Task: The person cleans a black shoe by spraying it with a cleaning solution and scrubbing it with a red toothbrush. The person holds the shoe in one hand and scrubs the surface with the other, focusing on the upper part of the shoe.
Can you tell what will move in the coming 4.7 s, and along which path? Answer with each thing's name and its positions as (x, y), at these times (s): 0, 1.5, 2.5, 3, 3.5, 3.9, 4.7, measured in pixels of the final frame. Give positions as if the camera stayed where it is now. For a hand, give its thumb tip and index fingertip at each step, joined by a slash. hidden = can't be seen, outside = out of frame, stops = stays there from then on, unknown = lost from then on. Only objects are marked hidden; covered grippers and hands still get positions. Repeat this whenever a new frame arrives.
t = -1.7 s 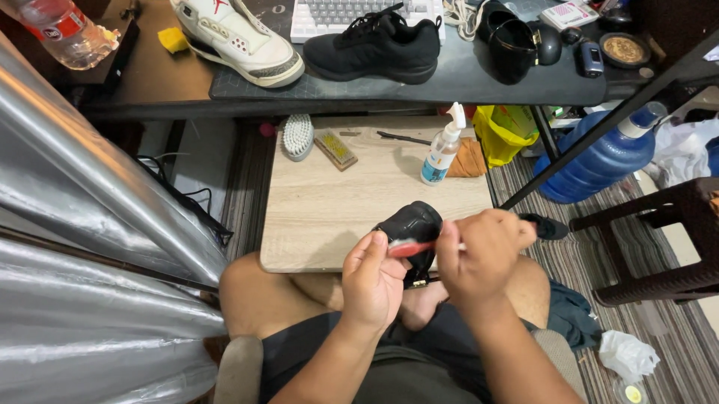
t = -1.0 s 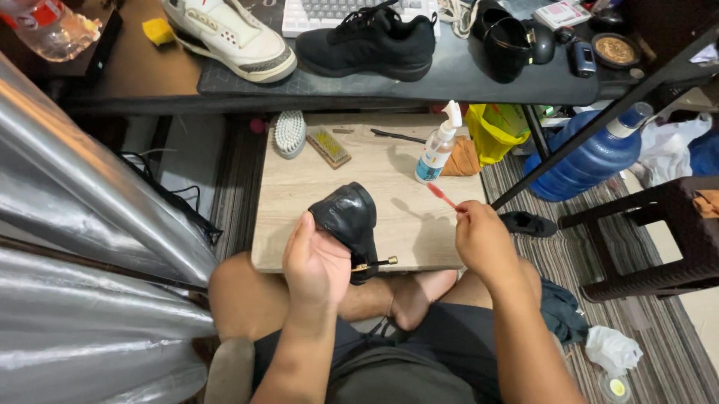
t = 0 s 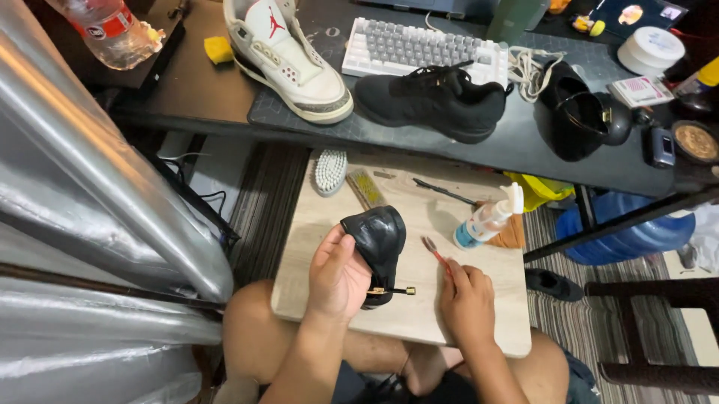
black leather shoe with gold buckle: (380, 247) (372, 248) (380, 247) (383, 241) (390, 243) (386, 285) (396, 306)
red toothbrush: (445, 265) (439, 278) (439, 278) (439, 278) (439, 278) (446, 289) (469, 286)
clear spray bottle with white nozzle: (485, 220) (444, 286) (453, 295) (480, 214) (465, 206) stops
left hand: (350, 236)/(366, 218) (362, 226)/(370, 215) (374, 232)/(382, 220) (357, 231)/(370, 217) (368, 231)/(380, 218) (378, 271)/(395, 257) (426, 276)/(431, 269)
right hand: (448, 276)/(449, 260) (466, 276)/(456, 234) (460, 269)/(448, 237) (500, 203)/(522, 174) (490, 233)/(516, 214) (447, 299)/(448, 288) (476, 310)/(465, 296)

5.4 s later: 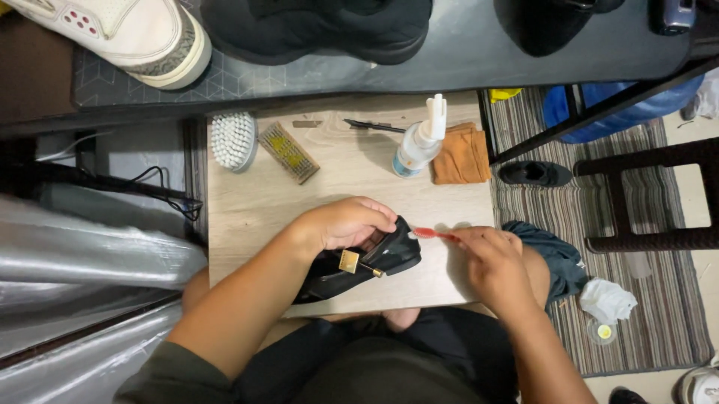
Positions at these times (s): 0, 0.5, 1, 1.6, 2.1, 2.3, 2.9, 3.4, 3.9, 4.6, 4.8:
black leather shoe with gold buckle: (357, 265) (356, 261) (356, 260) (355, 257) (355, 259) (358, 260) (358, 263) (360, 266) (361, 263) (377, 262) (368, 262)
red toothbrush: (452, 237) (448, 241) (431, 249) (448, 239) (452, 223) (442, 237) (447, 234) (439, 241) (447, 245) (444, 251) (447, 253)
left hand: (392, 225)/(401, 227) (389, 222)/(397, 223) (391, 224)/(398, 225) (389, 222)/(397, 225) (389, 220)/(400, 220) (391, 241)/(407, 236) (404, 250)/(402, 250) (404, 252)/(401, 249) (385, 239)/(394, 245) (368, 320)/(369, 242) (358, 281)/(362, 242)
right hand: (462, 244)/(453, 241) (468, 251)/(447, 241) (452, 256)/(430, 249) (463, 250)/(442, 239) (468, 235)/(445, 222) (462, 248)/(437, 237) (464, 244)/(440, 233) (462, 256)/(437, 240) (462, 257)/(440, 243) (460, 266)/(440, 249) (462, 266)/(439, 241)

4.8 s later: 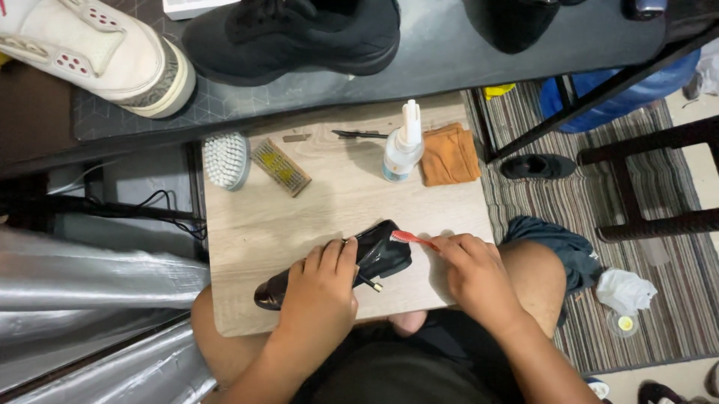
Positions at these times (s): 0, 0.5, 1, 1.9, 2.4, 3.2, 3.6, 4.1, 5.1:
black leather shoe with gold buckle: (359, 260) (362, 261) (363, 260) (363, 260) (353, 255) (354, 251) (355, 250) (354, 249) (314, 244)
red toothbrush: (433, 245) (433, 246) (421, 265) (421, 269) (430, 262) (408, 283) (412, 282) (419, 273) (403, 261)
left hand: (351, 280)/(352, 241) (357, 292)/(353, 268) (358, 290)/(354, 263) (359, 289)/(354, 263) (350, 288)/(341, 266) (358, 273)/(339, 257) (360, 271)/(340, 255) (364, 271)/(343, 252) (349, 276)/(352, 242)
right hand: (455, 258)/(429, 236) (456, 273)/(432, 241) (446, 286)/(420, 257) (444, 290)/(422, 265) (443, 282)/(432, 258) (415, 302)/(406, 282) (417, 301)/(411, 282) (423, 293)/(418, 274) (405, 275)/(397, 269)

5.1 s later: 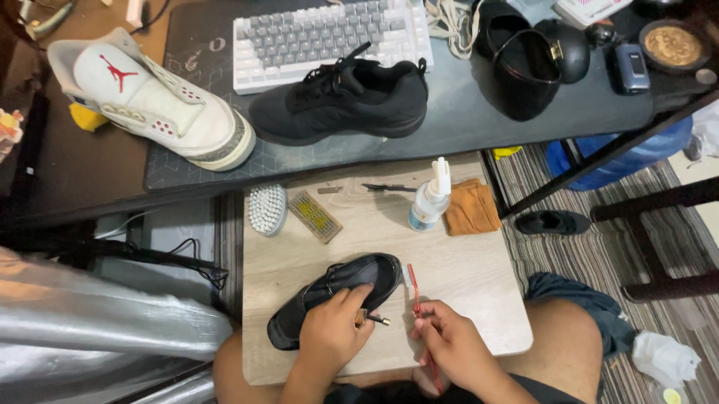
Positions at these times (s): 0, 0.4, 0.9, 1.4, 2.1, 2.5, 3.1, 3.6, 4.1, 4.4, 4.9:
black leather shoe with gold buckle: (335, 290) (334, 289) (335, 287) (336, 286) (338, 284) (376, 302) (374, 294) stops
red toothbrush: (418, 307) (416, 305) (418, 299) (414, 293) (421, 303) (439, 300) (425, 303) (419, 308) (410, 312) (425, 301) (421, 302)
left hand: (367, 322)/(370, 288) (366, 322)/(373, 287) (365, 320)/(372, 286) (365, 319)/(374, 285) (362, 320)/(370, 295) (359, 333)/(362, 331) (363, 316)/(360, 292) stops
right hand: (420, 321)/(413, 316) (418, 317)/(411, 312) (421, 309)/(411, 302) (417, 302)/(406, 296) (429, 321)/(418, 311) (449, 313)/(437, 300) (431, 317)/(422, 306) (424, 319)/(413, 307) (414, 320)/(404, 309) (429, 309)/(422, 296) (427, 311)/(418, 301)

